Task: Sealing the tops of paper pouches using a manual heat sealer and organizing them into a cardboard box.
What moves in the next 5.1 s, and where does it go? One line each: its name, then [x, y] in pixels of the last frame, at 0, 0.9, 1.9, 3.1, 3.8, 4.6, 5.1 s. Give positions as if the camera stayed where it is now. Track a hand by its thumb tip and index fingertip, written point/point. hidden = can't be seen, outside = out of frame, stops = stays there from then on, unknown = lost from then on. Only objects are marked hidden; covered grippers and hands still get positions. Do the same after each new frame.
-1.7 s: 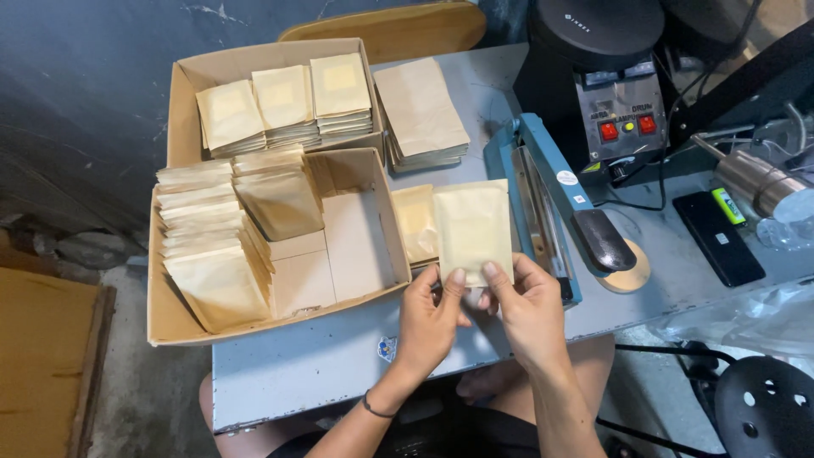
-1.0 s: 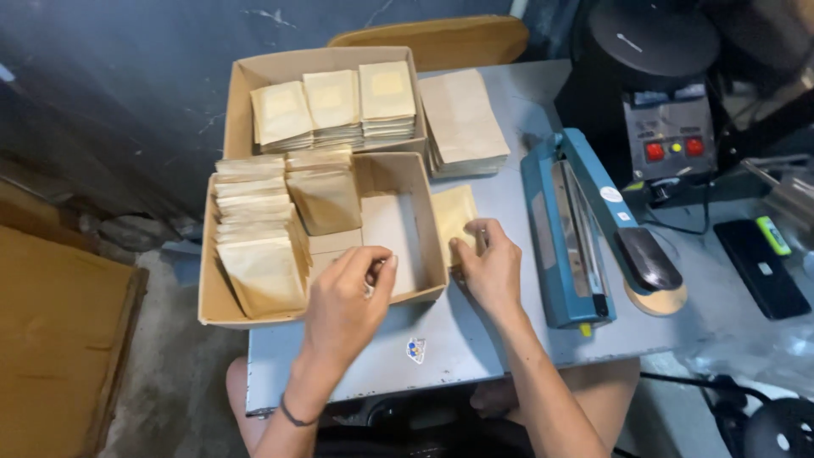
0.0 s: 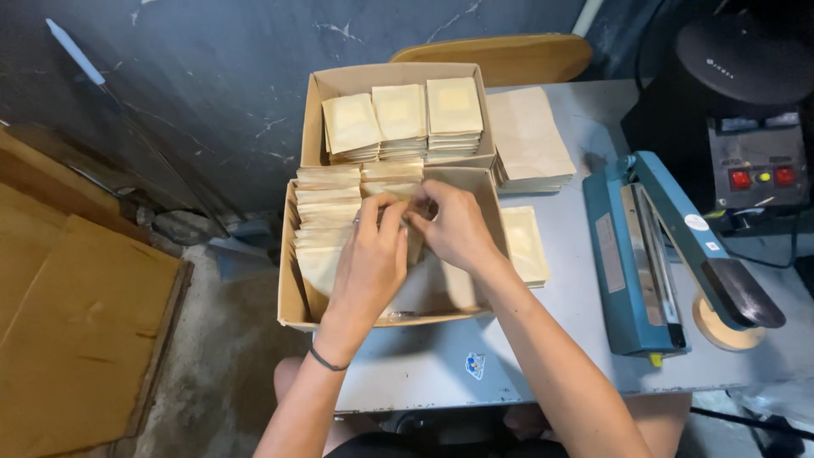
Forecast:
cream paper pouch: [407, 223] [410, 217] [582, 237] [602, 247] [607, 248] [595, 251] [599, 251]
left hand: [401, 234]/[406, 206] [391, 209]/[389, 198] [602, 235]/[590, 225] [584, 252]/[584, 254] [603, 258]/[592, 251] [568, 250]/[569, 257] [578, 251]/[576, 258]
right hand: [409, 217]/[415, 205] [432, 236]/[444, 224] [648, 248]/[622, 259] [712, 301]/[701, 304] [702, 296]/[691, 313] [708, 291]/[703, 297] [712, 288]/[710, 287]

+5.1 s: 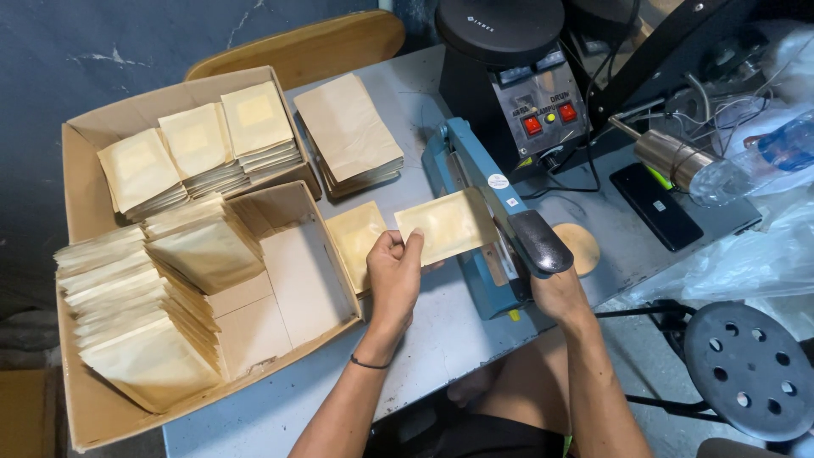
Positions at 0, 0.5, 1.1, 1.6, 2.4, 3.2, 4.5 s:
right hand: [530, 238]/[530, 236] [544, 233]/[542, 225] [555, 256]/[555, 246] [539, 271]/[540, 270] [537, 277]/[536, 272] stops

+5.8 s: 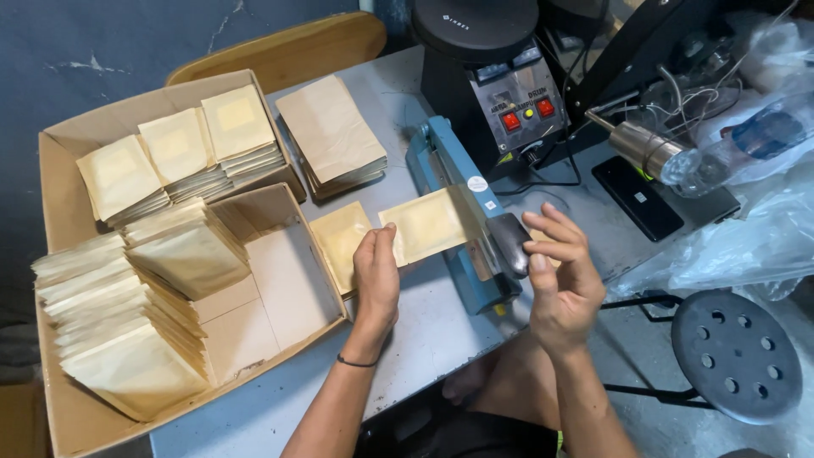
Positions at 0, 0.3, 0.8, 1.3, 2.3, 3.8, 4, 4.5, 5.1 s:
cream paper pouch: [429, 225] [428, 226] [426, 226] [427, 227] [425, 226] [402, 256] stops
left hand: [388, 229]/[395, 251] [390, 228]/[398, 249] [387, 230]/[396, 249] [374, 228]/[393, 241] [379, 224]/[396, 242] [402, 290]/[406, 306] [398, 290]/[402, 305] [394, 287]/[405, 308] [404, 289]/[407, 303]
right hand: [533, 252]/[525, 249] [529, 258]/[524, 257] [521, 275]/[512, 269] [519, 281]/[516, 275] [521, 277]/[515, 272] [414, 283]/[413, 306] [419, 285]/[416, 298] [404, 280]/[403, 290] [417, 285]/[416, 294]

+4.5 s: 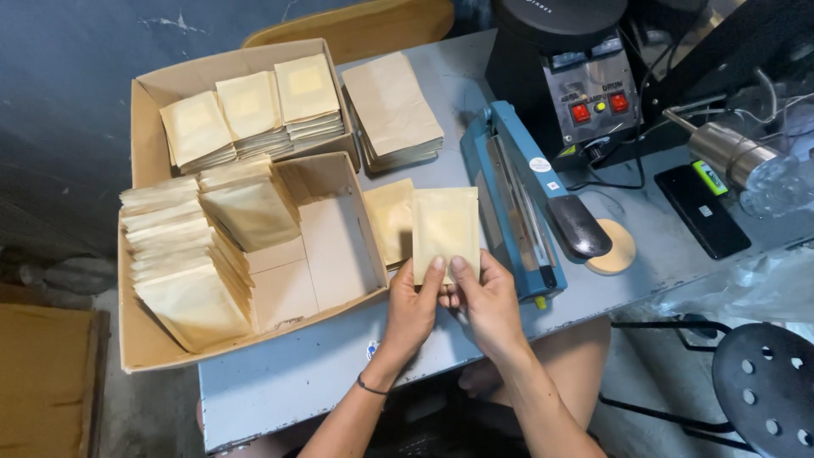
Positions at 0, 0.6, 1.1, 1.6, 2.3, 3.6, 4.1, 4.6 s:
left hand: [440, 260]/[447, 282] [449, 264]/[450, 278] [445, 262]/[451, 275] [449, 259]/[452, 269] [456, 256]/[457, 262] [450, 257]/[457, 258] [440, 267]/[448, 267] [419, 302]/[430, 313]
right hand: [451, 256]/[447, 265] [462, 263]/[458, 272] [464, 259]/[458, 273] [465, 257]/[462, 269] [465, 258]/[464, 265] [466, 259]/[462, 266] [470, 249]/[468, 250] [449, 226]/[470, 197]

